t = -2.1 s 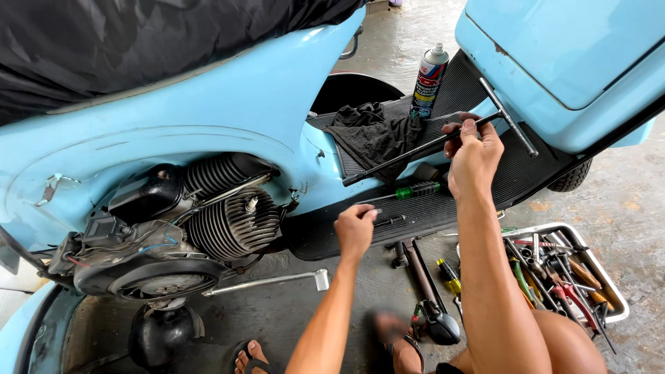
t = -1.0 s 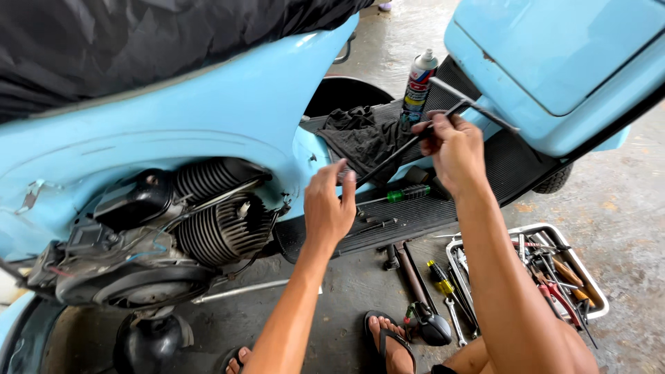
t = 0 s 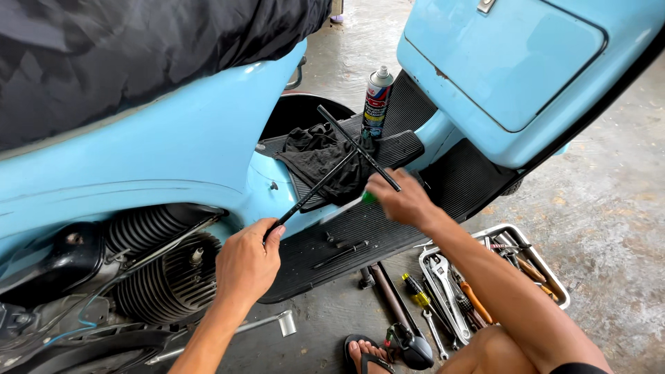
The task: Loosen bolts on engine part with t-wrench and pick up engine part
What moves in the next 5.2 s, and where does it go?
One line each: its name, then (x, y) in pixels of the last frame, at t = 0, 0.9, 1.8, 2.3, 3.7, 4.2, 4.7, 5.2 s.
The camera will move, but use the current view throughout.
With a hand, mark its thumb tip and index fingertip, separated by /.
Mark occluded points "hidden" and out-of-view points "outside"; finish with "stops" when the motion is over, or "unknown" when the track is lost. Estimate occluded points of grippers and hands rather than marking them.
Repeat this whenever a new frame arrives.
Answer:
black T-handle socket wrench: (317, 187) (300, 199) (314, 209) (308, 220) (293, 230) (286, 232) (286, 231) (298, 225)
green-handled screwdriver: (367, 197) (421, 167) hidden hidden hidden hidden hidden hidden
left hand: (280, 228)/(276, 226) (264, 237)/(260, 237) (285, 241)/(283, 245) (273, 244)/(278, 233) (245, 250)/(246, 261) (246, 256)/(249, 249) (239, 253)/(243, 259) (250, 250)/(256, 250)
right hand: (384, 196)/(368, 189) (436, 161)/(431, 159) (402, 154)/(385, 167) (362, 187)/(360, 194) (344, 204)/(339, 202) (348, 211)/(344, 198) (361, 207)/(336, 195) (350, 186)/(335, 213)

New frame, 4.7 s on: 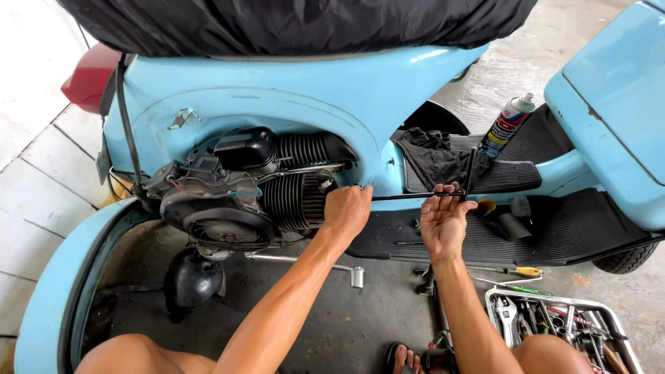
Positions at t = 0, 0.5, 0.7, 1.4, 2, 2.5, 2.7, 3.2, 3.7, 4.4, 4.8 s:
left hand: (362, 197)/(362, 204) (370, 199)/(373, 202) (369, 200)/(375, 196) (376, 204)/(381, 206) (368, 201)/(368, 205) (369, 195)/(368, 203) (368, 198)/(367, 208) (361, 201)/(358, 211) (357, 201)/(356, 211) (360, 200)/(364, 199) (363, 196)/(364, 200)
right hand: (476, 202)/(457, 184) (474, 180)/(448, 200) (466, 188)/(459, 196) (482, 182)/(465, 195) (453, 200)/(470, 203) (404, 186)/(404, 201) (432, 192)/(421, 205) (412, 190)/(410, 198) (412, 191)/(409, 200) (409, 188)/(407, 199) (411, 194)/(403, 190)

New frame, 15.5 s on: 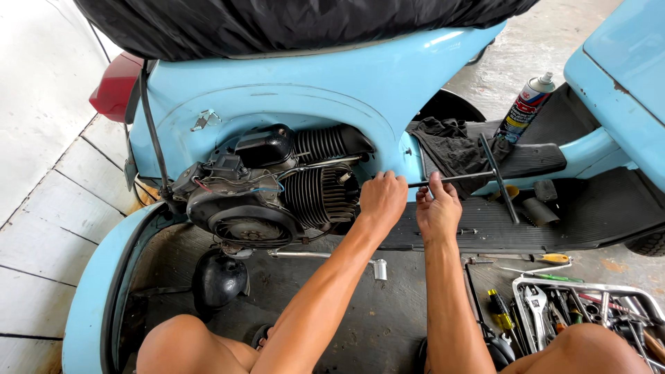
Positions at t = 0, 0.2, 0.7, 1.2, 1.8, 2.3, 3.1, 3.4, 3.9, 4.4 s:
right hand: (437, 175)/(438, 180) (438, 180)/(438, 178) (441, 180)/(437, 174) (444, 180)/(442, 175) (445, 179)/(447, 176) (447, 180)/(447, 182) (446, 177)/(451, 174) (450, 179)/(451, 181) (451, 177)/(453, 175) (447, 179)/(451, 171)

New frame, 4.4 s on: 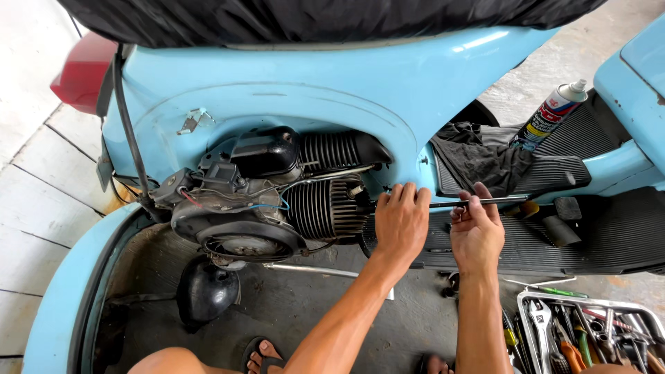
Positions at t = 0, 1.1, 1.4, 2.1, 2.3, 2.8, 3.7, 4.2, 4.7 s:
black T-handle socket wrench: (449, 204) (456, 201) (451, 205) (458, 206) (458, 207) (459, 207) (457, 204) (466, 207) (470, 211)
left hand: (417, 199)/(420, 207) (430, 202)/(435, 206) (439, 209)/(443, 204) (436, 209)/(438, 210) (434, 210)/(439, 210) (442, 209)/(441, 211) (436, 206)/(436, 210) (460, 205)/(459, 209) (449, 209)/(454, 211)
right hand: (475, 196)/(479, 187) (478, 199)/(478, 191) (478, 204)/(479, 193) (485, 259)/(487, 250) (461, 254)/(462, 248) (453, 253)/(448, 240) (482, 200)/(481, 194) (455, 217)/(455, 204) (377, 211)/(387, 206)

